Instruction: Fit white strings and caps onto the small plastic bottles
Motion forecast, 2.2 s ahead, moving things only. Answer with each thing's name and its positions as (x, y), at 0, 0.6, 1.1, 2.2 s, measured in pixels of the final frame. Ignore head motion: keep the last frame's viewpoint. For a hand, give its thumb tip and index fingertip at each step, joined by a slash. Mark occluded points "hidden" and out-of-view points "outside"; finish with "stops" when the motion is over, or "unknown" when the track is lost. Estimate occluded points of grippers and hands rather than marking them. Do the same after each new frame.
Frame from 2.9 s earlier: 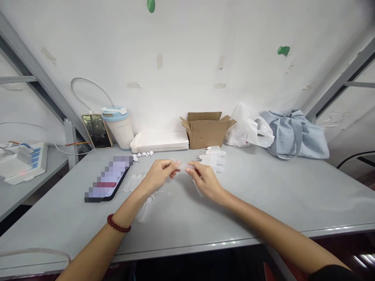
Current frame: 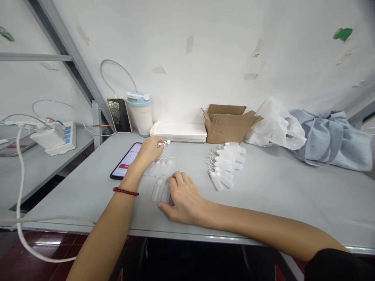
small translucent bottle with string: (166, 193) (192, 183) (189, 189) (188, 187)
small white cap: (161, 144) (171, 146) (174, 147) (175, 148)
left hand: (160, 145)/(165, 142) (173, 147)/(175, 146) (176, 148)/(178, 147) (178, 149)/(179, 148)
right hand: (160, 206)/(169, 187) (189, 186)/(188, 179) (184, 198)/(186, 182) (183, 191)/(184, 182)

